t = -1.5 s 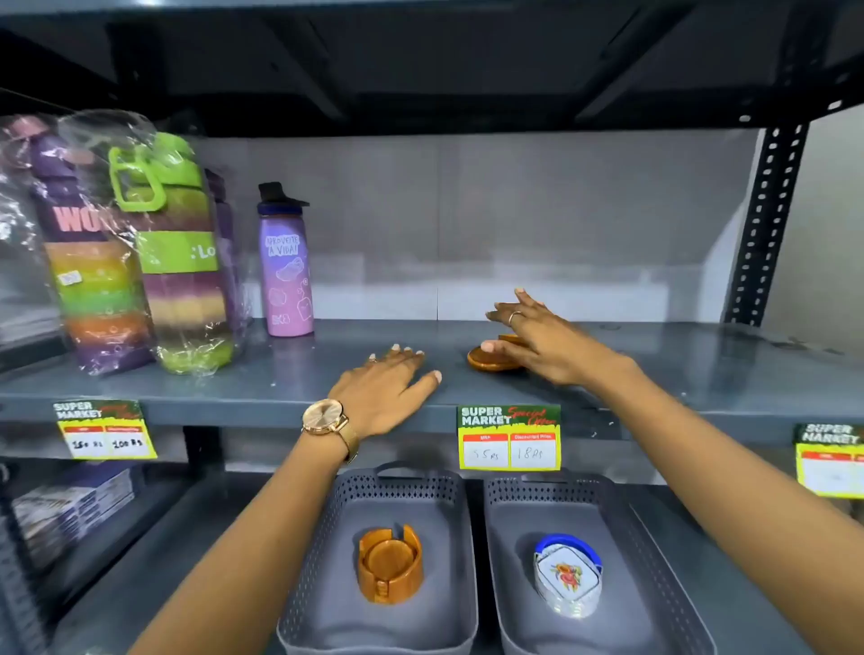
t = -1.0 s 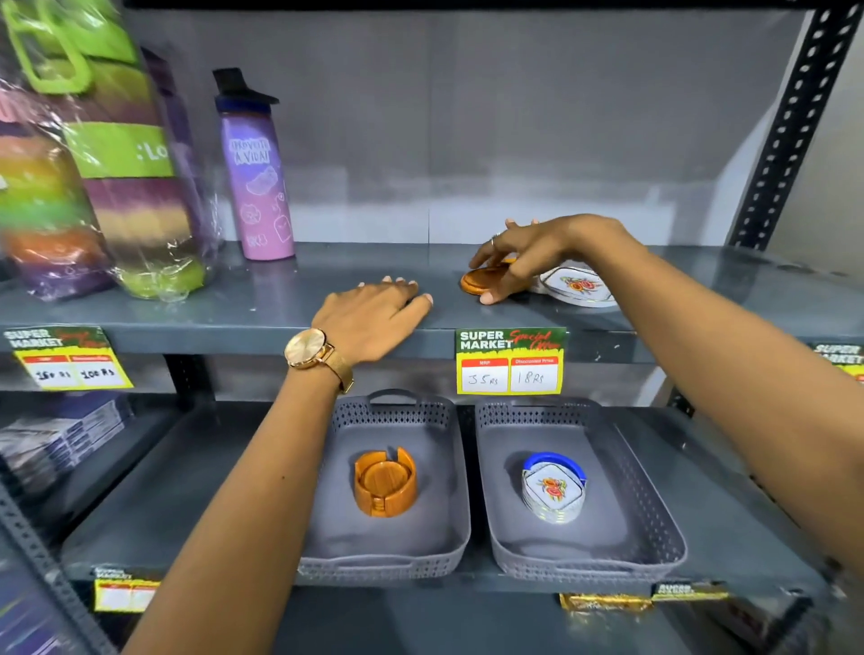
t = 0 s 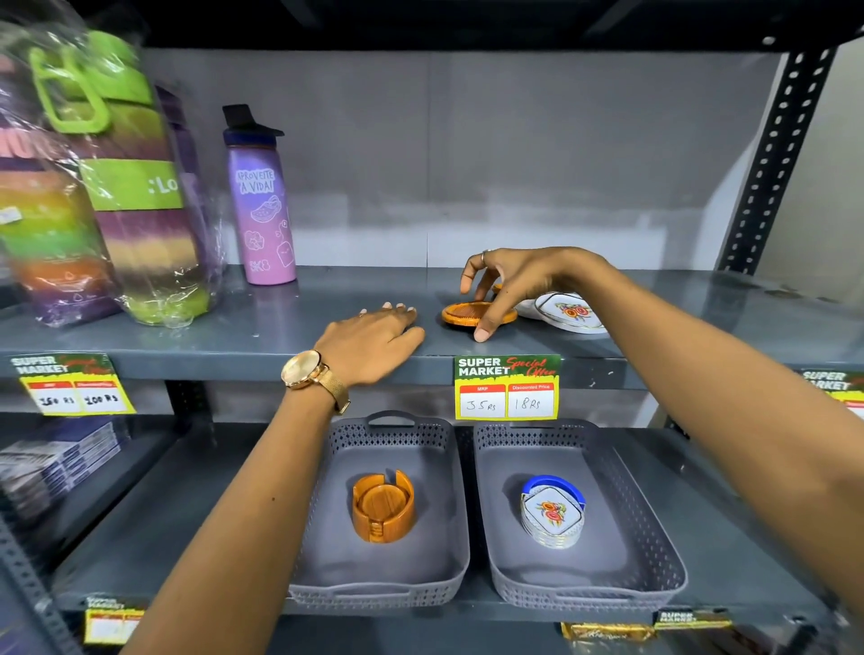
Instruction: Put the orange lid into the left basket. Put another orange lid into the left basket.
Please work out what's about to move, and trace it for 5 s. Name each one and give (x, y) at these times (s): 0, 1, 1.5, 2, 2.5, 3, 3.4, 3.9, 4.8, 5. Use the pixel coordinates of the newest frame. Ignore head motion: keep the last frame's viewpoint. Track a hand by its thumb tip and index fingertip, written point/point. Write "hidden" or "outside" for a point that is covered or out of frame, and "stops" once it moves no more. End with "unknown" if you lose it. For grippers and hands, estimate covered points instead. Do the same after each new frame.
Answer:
orange round lid: (475, 315) (400, 492) (375, 486) (380, 495) stops
orange round lid: hidden (514, 292) (514, 292) (514, 292) (514, 292) (514, 292) (522, 290) (495, 258) (428, 508) (405, 494)
left hand: (415, 325)/(411, 316) (355, 325)/(350, 330) (354, 324)/(350, 333) (353, 325)/(351, 333) (348, 319)/(346, 355) (380, 320)/(374, 357) (378, 322)/(377, 354) (377, 323)/(377, 357) (374, 323)/(367, 353) (372, 324)/(368, 349)
right hand: (475, 336)/(462, 298) (382, 533)/(387, 489) (366, 528)/(370, 473) (374, 529)/(382, 470) (354, 496)/(369, 447) (491, 255)/(497, 237) (491, 284)/(530, 268) (471, 258)/(506, 237) (417, 542)/(442, 509) (393, 522)/(415, 498)

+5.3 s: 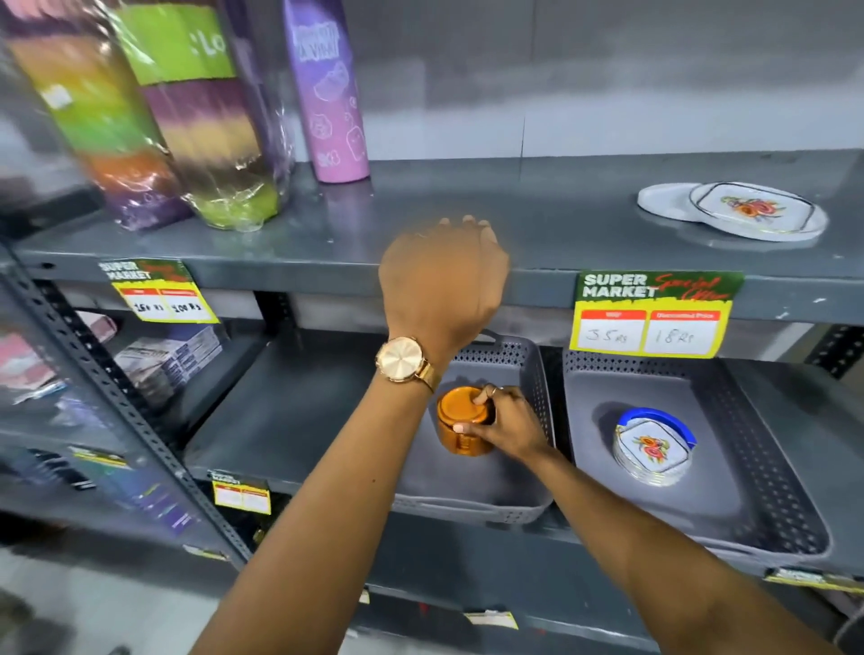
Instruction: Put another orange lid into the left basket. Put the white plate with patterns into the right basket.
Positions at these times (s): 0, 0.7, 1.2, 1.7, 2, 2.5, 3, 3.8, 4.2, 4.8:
white floral plate: (757, 209) (757, 209) (757, 209) (757, 209) (770, 206) (863, 152) outside (671, 464) (673, 448) (717, 490)
left hand: (474, 226)/(470, 242) (475, 228)/(474, 246) (477, 230)/(469, 268) (547, 199)/(516, 243) (536, 217)/(506, 270) (536, 224)/(511, 277) (534, 236)/(502, 275) (519, 223)/(493, 271) (523, 222)/(498, 272) (519, 225)/(500, 275)
right hand: (450, 430)/(474, 406) (463, 435)/(477, 401) (484, 424)/(505, 371) (731, 145)/(776, 77) (715, 239)/(774, 184) (727, 241)/(832, 100) (733, 483)/(836, 372) (625, 487)/(654, 459) (637, 471)/(658, 445) (629, 445)/(658, 398)

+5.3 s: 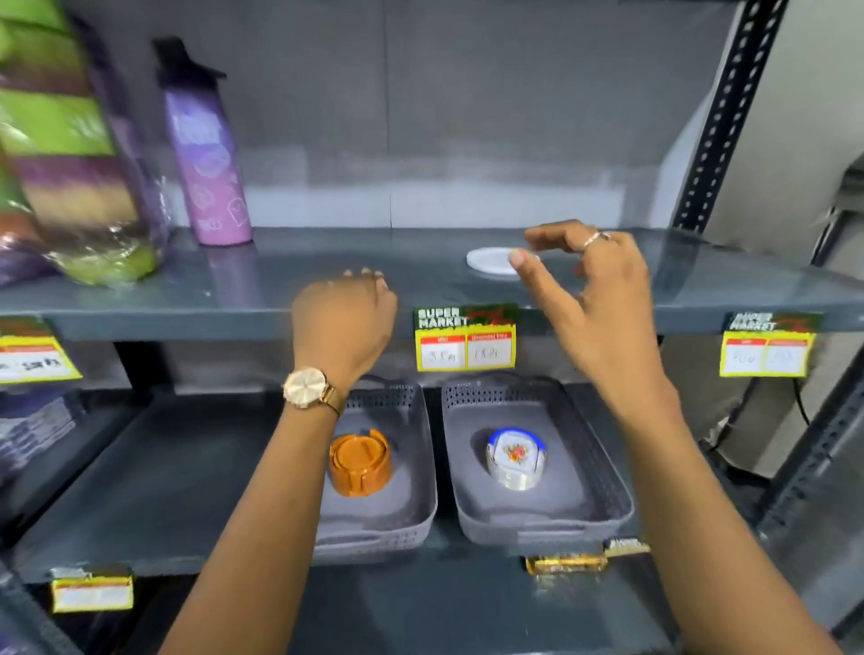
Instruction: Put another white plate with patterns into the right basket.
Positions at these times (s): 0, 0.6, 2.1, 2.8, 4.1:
white floral plate: (497, 261) (503, 263) (520, 463) (515, 464) (515, 450)
left hand: (373, 283)/(363, 314) (373, 279)/(369, 308) (371, 283)/(360, 320) (370, 280)/(356, 313) (386, 278)/(378, 276)
right hand: (517, 252)/(525, 238) (467, 266)/(506, 251) (498, 503)/(540, 487) (496, 483)/(525, 471) (523, 488)/(517, 454)

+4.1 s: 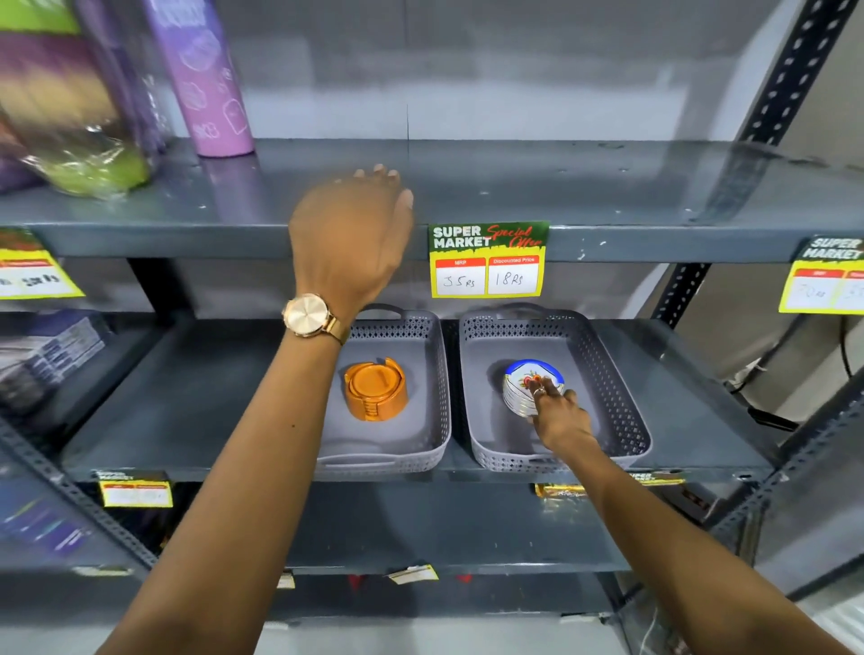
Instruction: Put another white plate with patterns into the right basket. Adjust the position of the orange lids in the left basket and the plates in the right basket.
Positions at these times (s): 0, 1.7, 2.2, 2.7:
right hand: (539, 420)/(535, 387) (530, 432)/(514, 369) (536, 433)/(516, 367) (535, 440)/(519, 350)

